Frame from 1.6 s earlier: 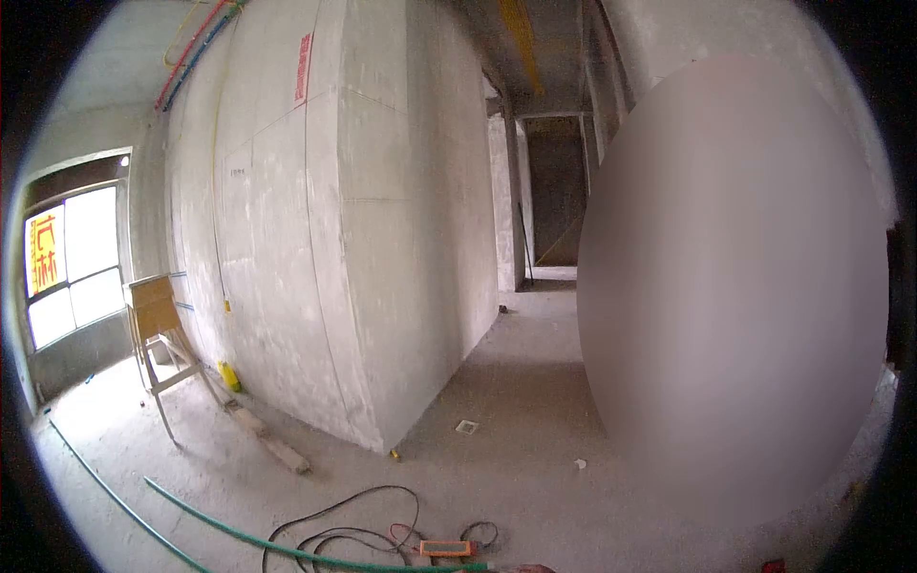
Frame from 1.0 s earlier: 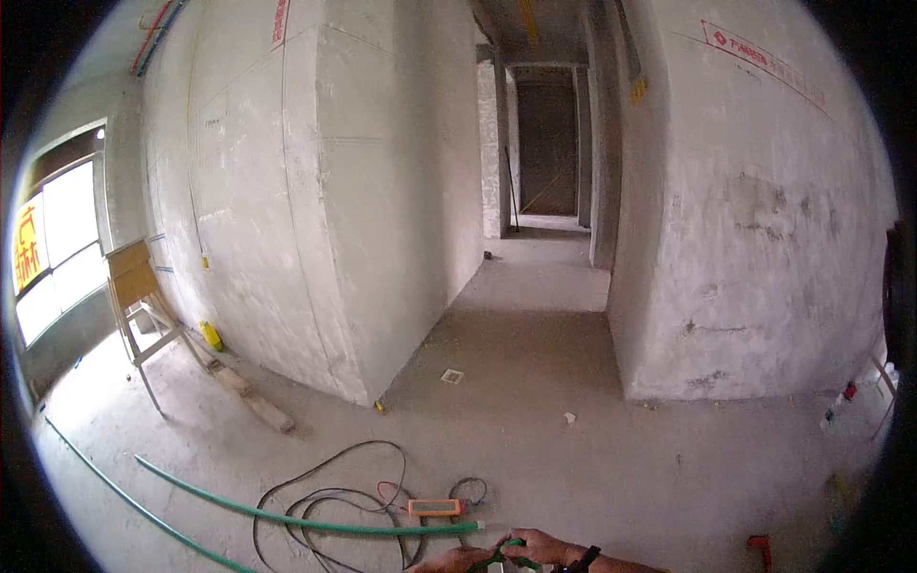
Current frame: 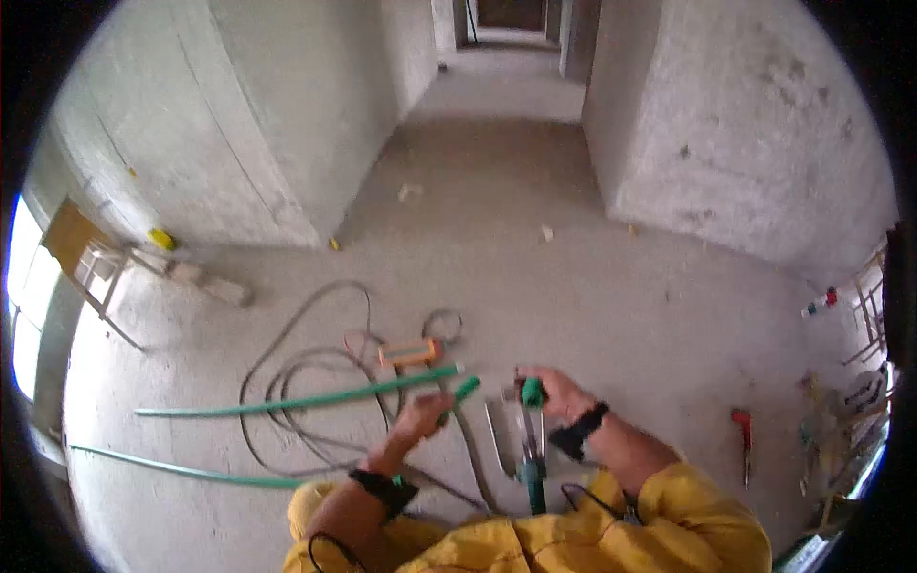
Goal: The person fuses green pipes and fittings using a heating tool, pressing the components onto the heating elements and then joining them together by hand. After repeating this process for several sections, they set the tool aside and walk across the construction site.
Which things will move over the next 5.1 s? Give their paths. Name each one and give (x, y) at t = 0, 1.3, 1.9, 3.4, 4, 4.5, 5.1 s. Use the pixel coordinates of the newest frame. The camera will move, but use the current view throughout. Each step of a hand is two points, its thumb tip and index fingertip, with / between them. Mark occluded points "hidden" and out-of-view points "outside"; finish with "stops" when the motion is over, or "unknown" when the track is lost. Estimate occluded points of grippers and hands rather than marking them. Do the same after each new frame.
short green pipe: (457, 397) (487, 397) (485, 431) (492, 462) (495, 466) stops
green elbow pipe fitting: (533, 390) (537, 390) (552, 411) (560, 437) (559, 441) (561, 444) (564, 451)
pipe welding tool with green handle: (529, 450) (529, 450) (536, 458) (533, 475) (533, 478) (535, 479) (542, 483)
left hand: (461, 411)/(456, 400) (489, 399)/(480, 405) (491, 436)/(485, 431) (498, 468)/(495, 457) (500, 473)/(495, 461) (502, 475)/(500, 459) (504, 476)/(495, 475)
right hand: (520, 375)/(515, 380) (533, 388)/(532, 394) (546, 418)/(543, 415) (554, 445)/(549, 442) (552, 445)/(552, 451) (554, 443)/(557, 452) (559, 441)/(560, 457)

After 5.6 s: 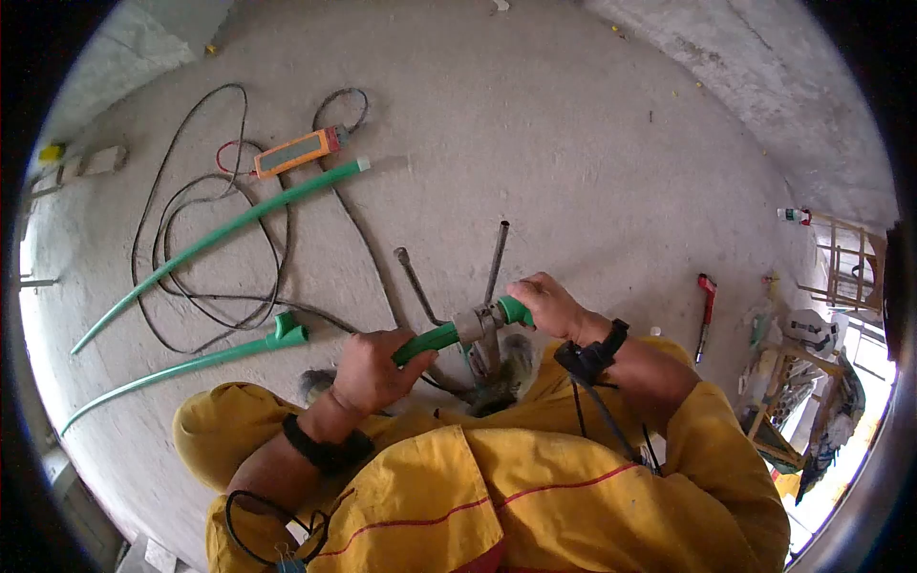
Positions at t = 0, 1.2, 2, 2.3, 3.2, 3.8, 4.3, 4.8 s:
short green pipe: (421, 344) (417, 339) (421, 335) (424, 331) (424, 326) (426, 319) stops
green elbow pipe fitting: (514, 309) (509, 310) (516, 310) (513, 310) (512, 303) (514, 298) stops
left hand: (430, 358)/(413, 353) (425, 350)/(411, 345) (432, 347)/(414, 338) (437, 344)/(422, 337) (439, 338)/(424, 329) (440, 332)/(425, 321) (427, 321)/(420, 331) (431, 327)/(422, 322)
right hand: (507, 285)/(518, 314) (496, 289)/(524, 304) (501, 286)/(504, 311) (504, 290)/(514, 300) (502, 276)/(522, 295) (499, 269)/(504, 297) (501, 262)/(510, 295) (505, 265)/(519, 296)

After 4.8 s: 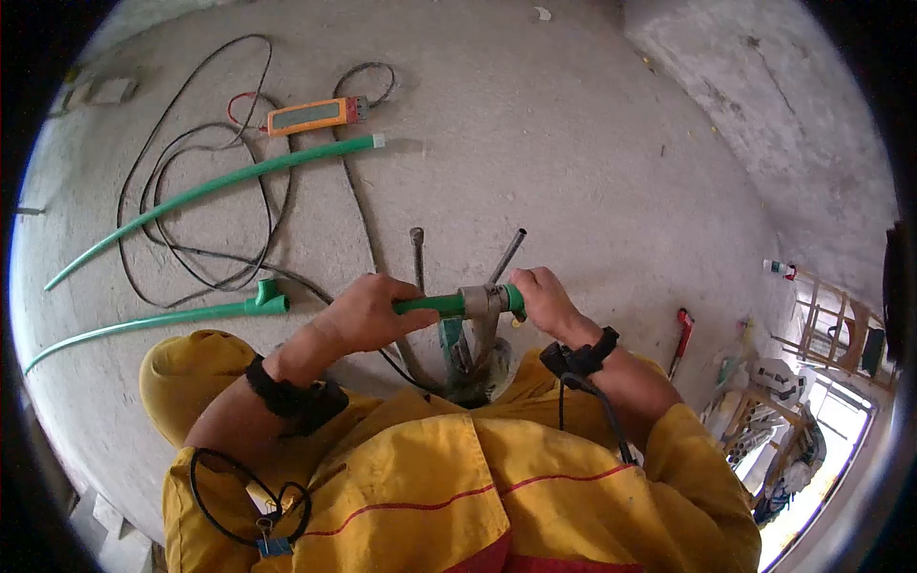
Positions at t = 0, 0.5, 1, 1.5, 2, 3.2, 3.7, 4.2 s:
short green pipe: (426, 305) (421, 306) (424, 304) (420, 292) stops
green elbow pipe fitting: (516, 299) (508, 298) (509, 296) (511, 282) stops
left hand: (433, 318)/(422, 312) (428, 318)/(416, 310) (433, 317)/(425, 307) (411, 270)/(413, 294) (423, 284)/(411, 285) (427, 305)/(406, 298) (429, 304)/(410, 297) (423, 302)/(414, 293)
right hand: (511, 268)/(517, 301) (507, 271)/(509, 303) (508, 277)/(520, 294) (512, 257)/(521, 286) (510, 250)/(520, 280) (502, 266)/(505, 285) stops

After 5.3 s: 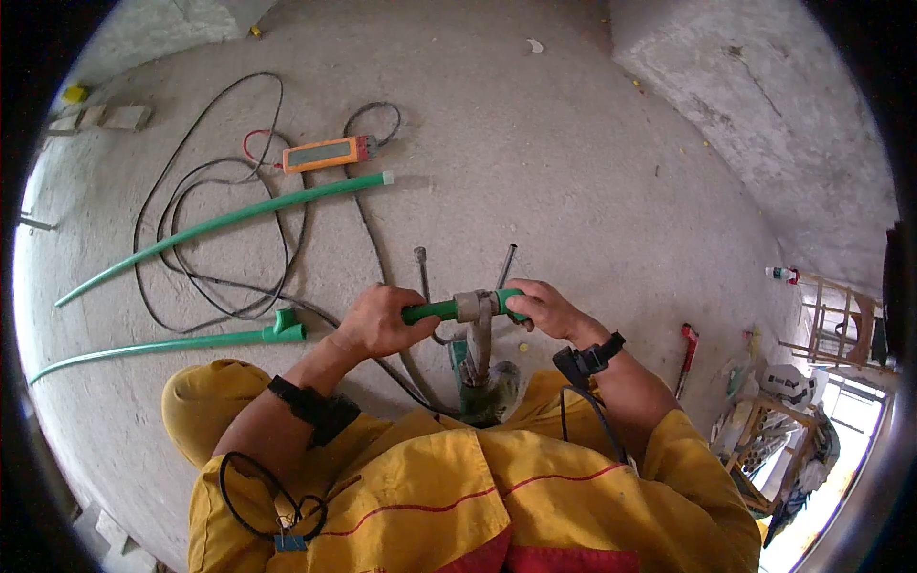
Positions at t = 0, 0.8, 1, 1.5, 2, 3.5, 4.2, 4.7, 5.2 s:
short green pipe: (426, 311) (433, 309) (432, 307) (424, 307) (423, 305) (420, 258) (418, 227) (417, 227) (402, 173)
green elbow pipe fitting: (510, 301) (521, 299) (521, 296) (511, 299) (510, 298) (532, 245) (418, 368) (417, 366) (415, 350)
pipe welding tool with green handle: (476, 357) (482, 361) (479, 352) (473, 354) (473, 354) (470, 337) (468, 310) stops
left hand: (433, 323)/(420, 316) (436, 321)/(419, 315) (433, 320)/(415, 315) (432, 320)/(421, 312) (432, 318)/(420, 310) (430, 272)/(418, 266) (421, 229)/(409, 234) (419, 232)/(410, 234) (396, 186)/(386, 201)
right hand: (508, 302)/(509, 310) (519, 299)/(511, 292) (519, 294)/(513, 286) (505, 297)/(504, 304) (504, 296)/(507, 305) (528, 244)/(523, 259) (420, 387)/(424, 358) (415, 383)/(423, 355) (411, 362)/(420, 342)

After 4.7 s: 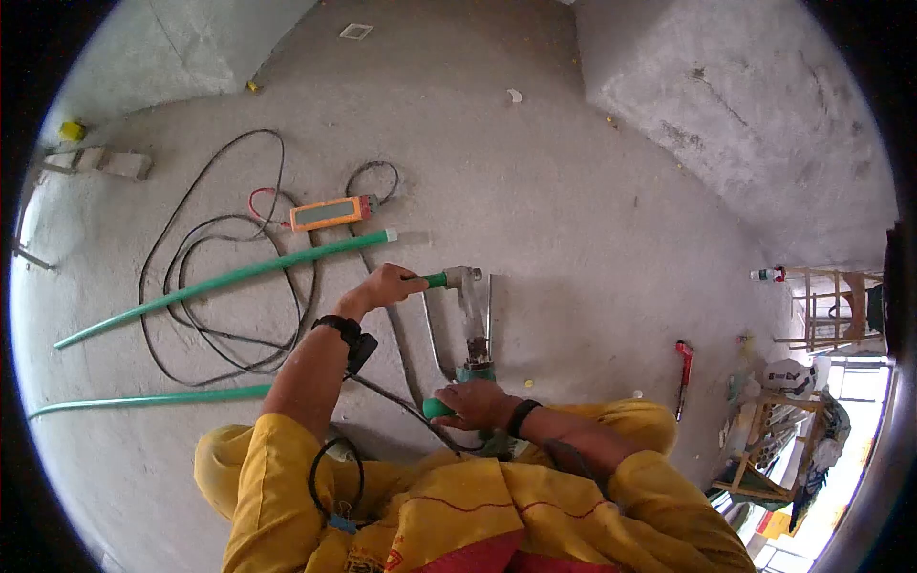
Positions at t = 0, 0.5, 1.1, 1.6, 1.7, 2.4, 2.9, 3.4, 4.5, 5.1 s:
short green pipe: (424, 281) (417, 235) (423, 394) (430, 413) (432, 423) (437, 466) (437, 464) (441, 462) (453, 413) (451, 413)
green elbow pipe fitting: (436, 408) (434, 393) (507, 377) (505, 390) (504, 404) (494, 455) (493, 457) (494, 450) (493, 388) (491, 393)
left hand: (427, 285)/(417, 288) (414, 248)/(403, 261) (425, 413)/(416, 400) (433, 429)/(425, 411) (431, 437)/(424, 415) (430, 488)/(431, 451) (437, 486)/(435, 455) (437, 481)/(432, 451) (459, 423)/(454, 424) (460, 423)/(455, 412)
right hand: (436, 424)/(440, 398) (432, 404)/(438, 386) (510, 384)/(500, 390) (501, 398)/(491, 389) (496, 416)/(489, 397) (485, 474)/(477, 445) (484, 482)/(473, 446) (483, 469)/(475, 440) (496, 363)/(493, 377) (496, 364)/(488, 382)

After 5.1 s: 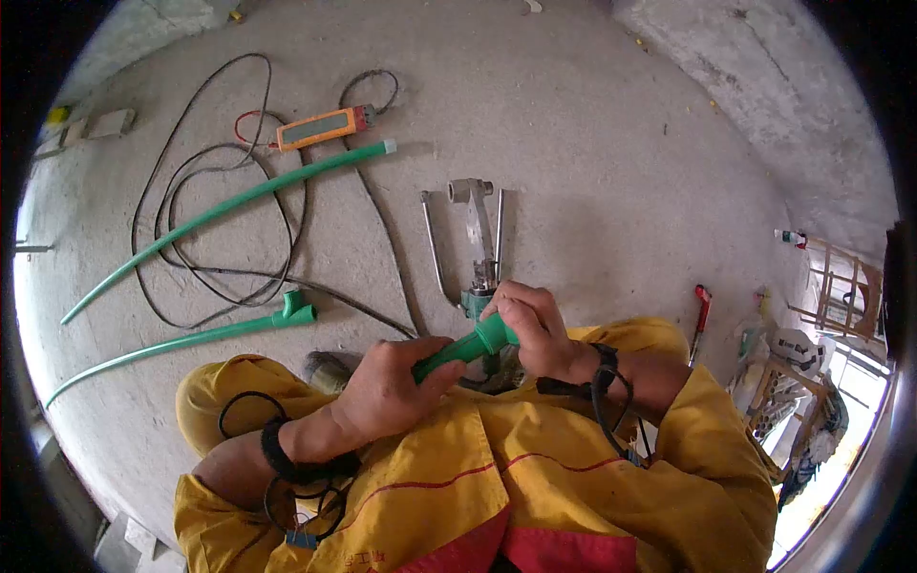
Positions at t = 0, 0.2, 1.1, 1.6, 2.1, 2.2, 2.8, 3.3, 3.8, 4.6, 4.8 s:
short green pipe: (447, 355) (454, 316) (475, 382) (470, 388) (495, 375) (486, 384) (478, 385) (479, 401) (494, 370) (475, 361) (478, 357)
green elbow pipe fitting: (496, 332) (497, 267) (417, 383) (418, 386) (421, 382) (415, 389) (418, 394) (429, 411) (425, 385) (407, 358) (398, 345)
left hand: (457, 368)/(453, 353) (447, 329)/(459, 325) (399, 308)/(441, 367) (395, 313)/(439, 372) (447, 407)/(447, 367) (443, 410)/(445, 376) (447, 416)/(447, 384) (449, 422)/(454, 397) (445, 411)/(447, 366) (395, 312)/(435, 318) (395, 308)/(432, 315)
right hand: (503, 298)/(494, 318) (514, 254)/(488, 279) (481, 400)/(490, 385) (474, 402)/(484, 389) (501, 395)/(505, 373) (494, 403)/(499, 382) (497, 400)/(497, 372) (485, 418)/(485, 388) (497, 397)/(493, 365) (476, 381)/(487, 379) (480, 378)/(472, 360)

